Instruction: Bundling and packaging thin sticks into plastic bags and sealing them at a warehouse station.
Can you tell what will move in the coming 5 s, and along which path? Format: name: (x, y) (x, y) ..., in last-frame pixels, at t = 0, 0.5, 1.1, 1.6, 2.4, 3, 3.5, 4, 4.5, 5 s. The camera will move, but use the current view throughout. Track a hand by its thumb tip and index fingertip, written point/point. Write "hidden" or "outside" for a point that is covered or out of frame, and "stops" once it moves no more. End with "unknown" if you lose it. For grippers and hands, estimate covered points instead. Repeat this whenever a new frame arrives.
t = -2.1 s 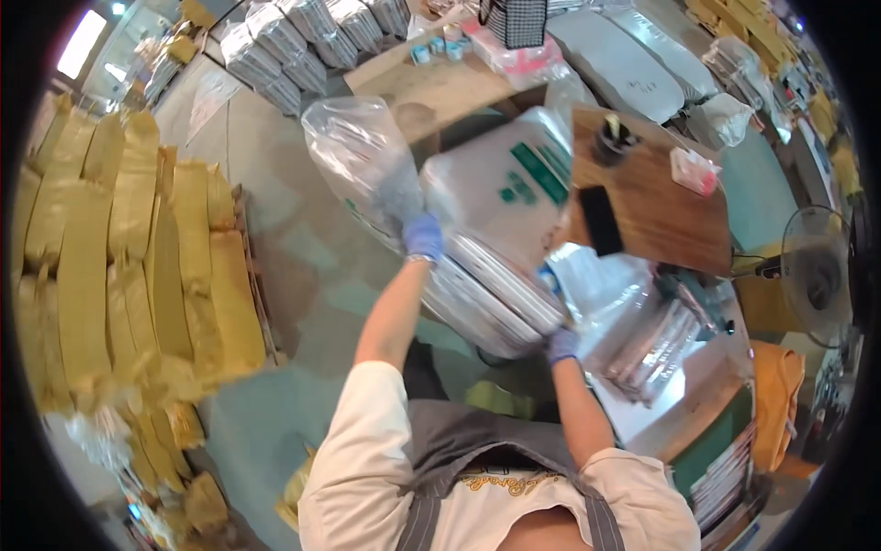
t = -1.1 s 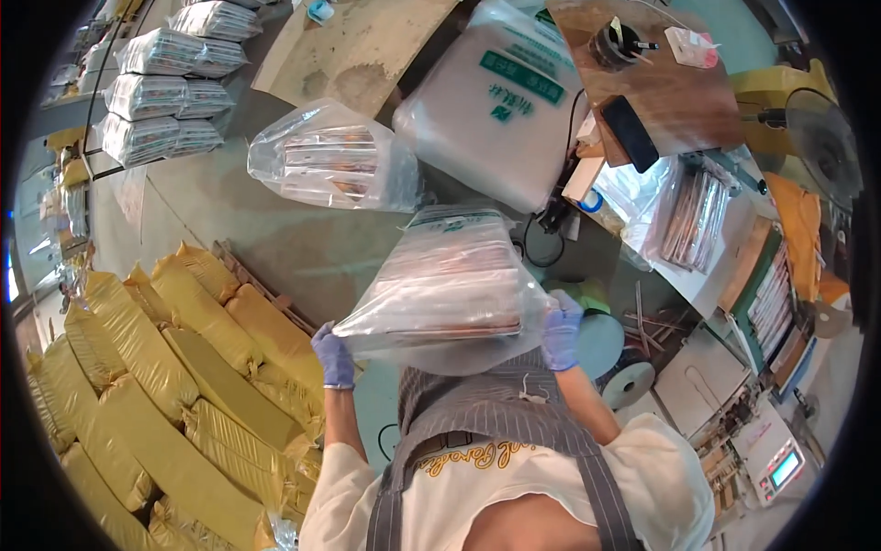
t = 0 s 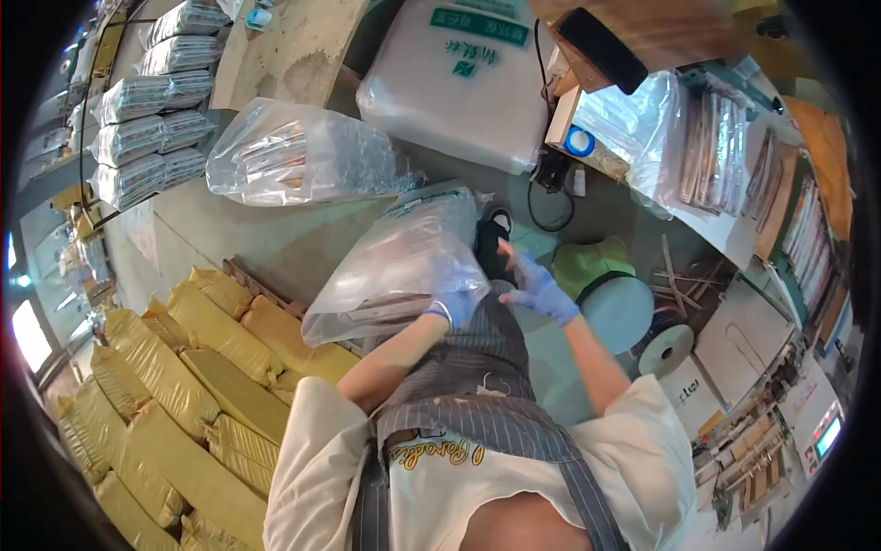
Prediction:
large filled clear plastic sack: (402, 269) (420, 246) (399, 269) (393, 272) (387, 262) (369, 259) (444, 246) (391, 229) (403, 260) (324, 249)
black and yellow bag stitching machine: (551, 171) (557, 201) (566, 249) (509, 263) (441, 242) (382, 261) (334, 266) (408, 253) (546, 286) (422, 120)
left hand: (466, 289)/(459, 267) (464, 295)/(467, 287) (476, 286)/(482, 270) (477, 298)/(486, 282) (382, 292)/(386, 285) (325, 313)/(323, 305) (305, 300)/(329, 283) (351, 282)/(361, 280) (289, 272)/(305, 269) (305, 185)/(283, 157)
right hand: (491, 290)/(485, 270) (574, 174)/(579, 167) (556, 273)/(567, 261) (492, 316)/(501, 284) (403, 275)/(412, 262) (332, 293)/(343, 293) (290, 302)/(296, 307) (366, 293)/(365, 298) (485, 332)/(492, 337) (349, 141)/(357, 137)

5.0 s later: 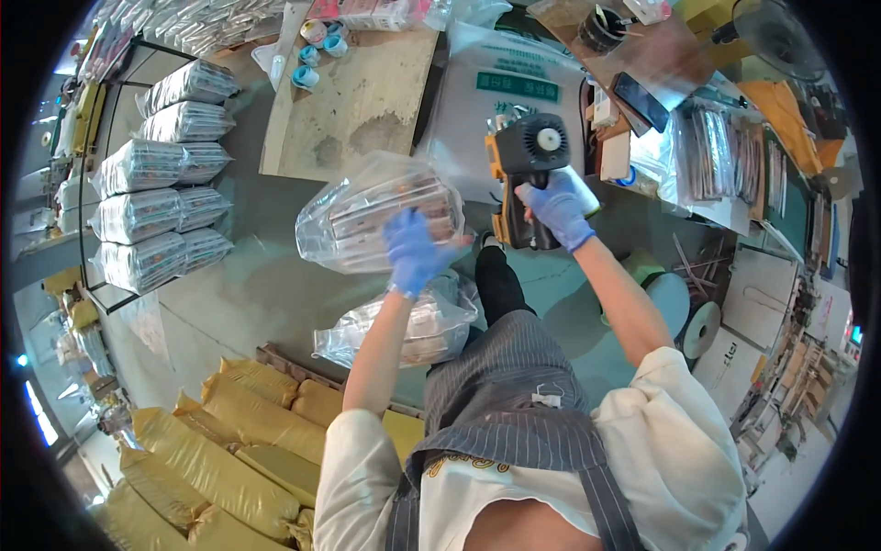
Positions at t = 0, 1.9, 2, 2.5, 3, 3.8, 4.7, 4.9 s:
black and yellow bag stitching machine: (530, 172) (519, 239) (515, 239) (512, 232) stops
bundle of thin wrapped sticks: hidden hidden hidden (747, 161) (750, 158) (740, 164) (741, 234) (734, 234)
left hand: (453, 231)/(423, 206) (513, 357)/(508, 346) (509, 362)/(504, 350) (628, 264)/(633, 258) (711, 187)/(701, 167) (738, 156)/(726, 140) (713, 198)/(708, 195) (671, 172)/(672, 169)
right hand: (522, 186)/(524, 183) (532, 251)/(535, 243) (530, 250)/(533, 243) (635, 260)/(638, 254) (740, 169)/(753, 169) (747, 157)/(737, 151) (737, 204)/(729, 199) (729, 200)/(721, 198)

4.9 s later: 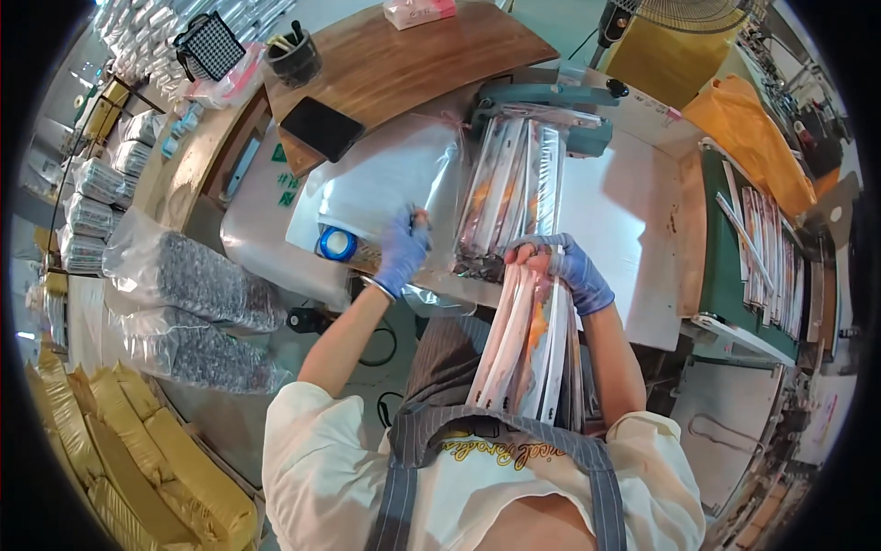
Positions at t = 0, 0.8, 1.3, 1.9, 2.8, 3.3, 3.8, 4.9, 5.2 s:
bundle of thin wrapped sticks: (530, 337) (522, 369) (524, 384) (499, 387) (529, 393) (568, 340) (629, 292) (623, 258) (613, 207)
small clear plastic bag: (399, 193) (413, 231) (413, 243) (438, 292) (501, 268) (602, 269) (625, 305) (624, 237) (611, 188)
left hand: (437, 231)/(438, 227) (480, 311)/(459, 298) (440, 299)/(439, 302) (438, 300)/(431, 301) (512, 331)/(536, 301) (554, 280)/(574, 290) (580, 267)/(586, 266) (610, 272)/(605, 217) (589, 165)/(587, 156)
right hand: (538, 263)/(525, 263) (533, 289)/(519, 288) (527, 302)/(512, 304) (479, 302)/(475, 309) (527, 296)/(525, 258) (594, 297)/(596, 272) (636, 340)/(645, 322) (629, 144)/(638, 146) (608, 55)/(609, 53)

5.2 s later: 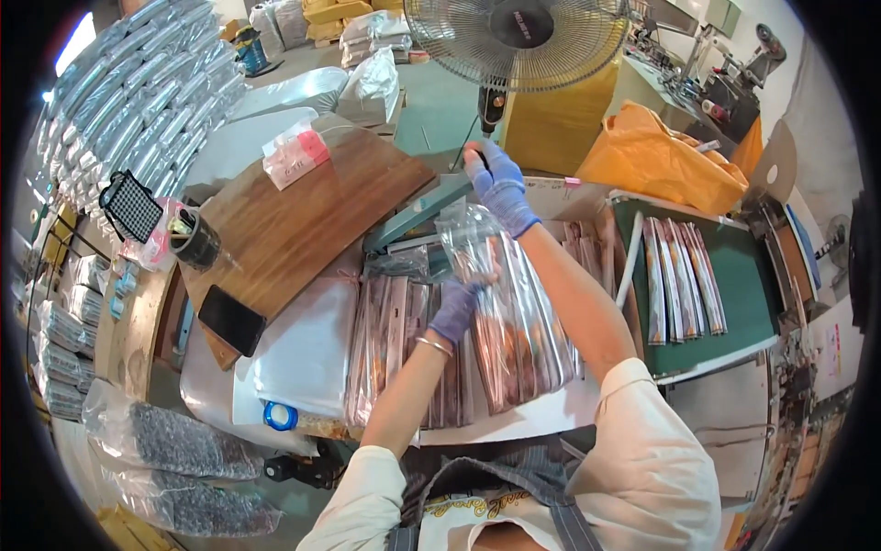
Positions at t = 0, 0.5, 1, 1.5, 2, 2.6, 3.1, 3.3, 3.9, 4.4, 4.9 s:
bundle of thin wrapped sticks: (516, 324) (473, 326) (489, 348) (473, 334) stops
small clear plastic bag: (509, 306) (473, 326) (489, 348) (473, 334) stops
bundle of thin wrapped sticks: (589, 255) (589, 255) (589, 255) (555, 296) (556, 307) (620, 328) (553, 442) (484, 464) (427, 477) (471, 476) (520, 469)
small clear plastic bag: hidden hidden hidden hidden hidden hidden (316, 369) (284, 381) (277, 385) (321, 396) (502, 405)
teal lever heat sealer: (420, 220) (431, 238) (437, 229) stops
left hand: (487, 280)/(484, 269) (482, 302)/(415, 269) (536, 336)/(518, 291) (542, 293)/(515, 275) (572, 288)/(552, 272) (616, 373)/(619, 278) (541, 393)/(552, 377) (360, 373)/(355, 370) (365, 378)/(369, 389) (346, 403)/(326, 373) (487, 456)/(522, 454)
right hand: (476, 157)/(478, 151) (497, 203)/(495, 198) (677, 259)/(688, 260) (592, 266)/(604, 265) (577, 282)/(560, 288) (622, 382)/(654, 285) (557, 376)/(523, 361) (469, 390)/(450, 389) (374, 398)/(383, 401) (445, 395)/(438, 394) (535, 448)/(529, 421)

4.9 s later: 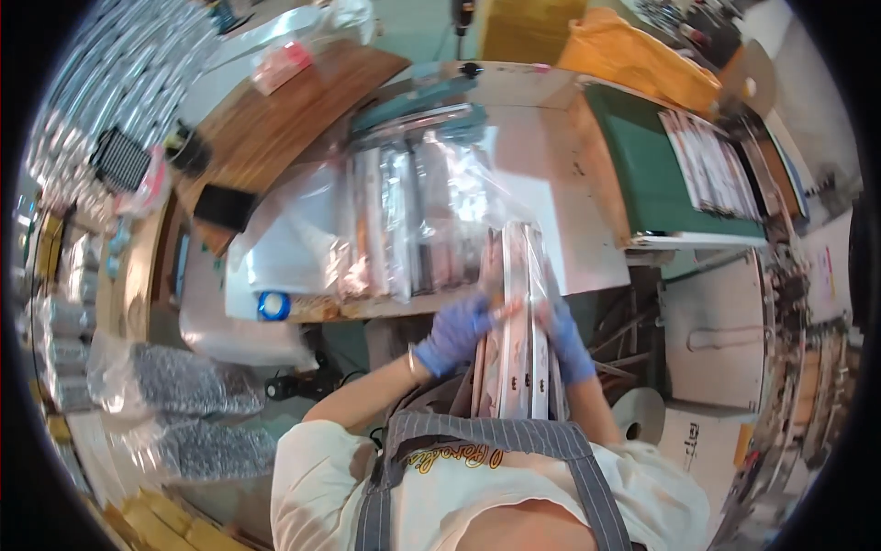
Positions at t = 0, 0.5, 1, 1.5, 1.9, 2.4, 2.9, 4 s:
bundle of thin wrapped sticks: (519, 324) (584, 204) (567, 185) (498, 198) (469, 179) (459, 197) (461, 189) (461, 189)
small clear plastic bag: (489, 214) (603, 207) (582, 177) (493, 175) (463, 177) (455, 199) (461, 189) (461, 189)
teal lever heat sealer: (417, 110) (417, 110) (417, 110) (409, 108) (445, 120) (405, 110) stops
left hand: (484, 314)/(518, 300) (556, 152)/(562, 124) (581, 160)/(572, 143) (484, 146)/(478, 145) (419, 179)/(402, 167) (302, 307)/(286, 304) (288, 335)/(279, 329) (289, 334)/(284, 330)
right hand: (532, 303)/(524, 281) (647, 233)/(645, 225) (603, 156)/(615, 143) (463, 50)/(466, 46) (495, 87)/(490, 85) (399, 162)/(396, 139) (308, 325)/(281, 312) (375, 334)/(368, 323)

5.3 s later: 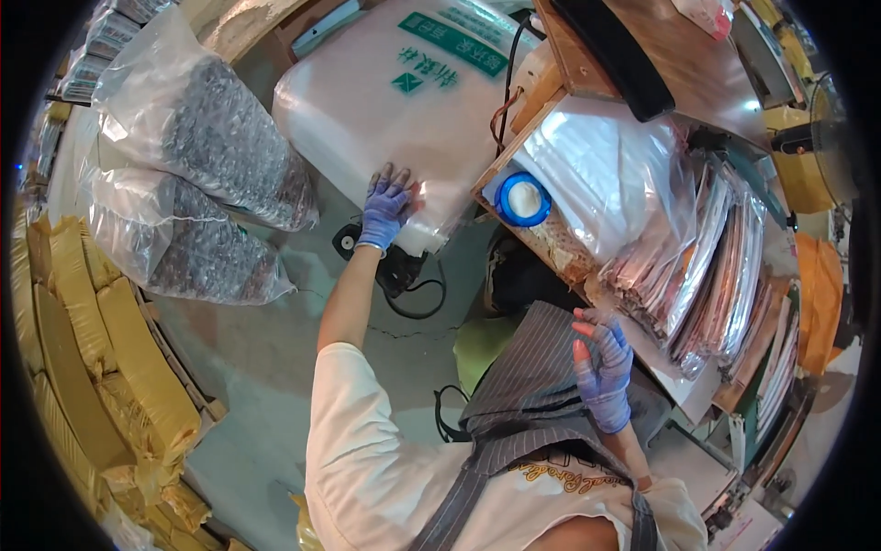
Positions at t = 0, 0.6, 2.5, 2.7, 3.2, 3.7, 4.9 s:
large empty clear sack with green print: (392, 117) (403, 107) (458, 434) (450, 517) (374, 498) (338, 518) (495, 415)
left hand: (422, 202)/(417, 185) (404, 143)/(397, 146) (416, 537)/(361, 549) outside (353, 492)/(325, 527) (320, 490)/(293, 503) (418, 457)/(429, 462)
right hand: (582, 343)/(581, 327) (488, 283)/(492, 248) (393, 496)/(382, 490) (397, 465)/(400, 449) (396, 410)/(409, 388) (399, 439)/(384, 421) (491, 400)/(474, 381)

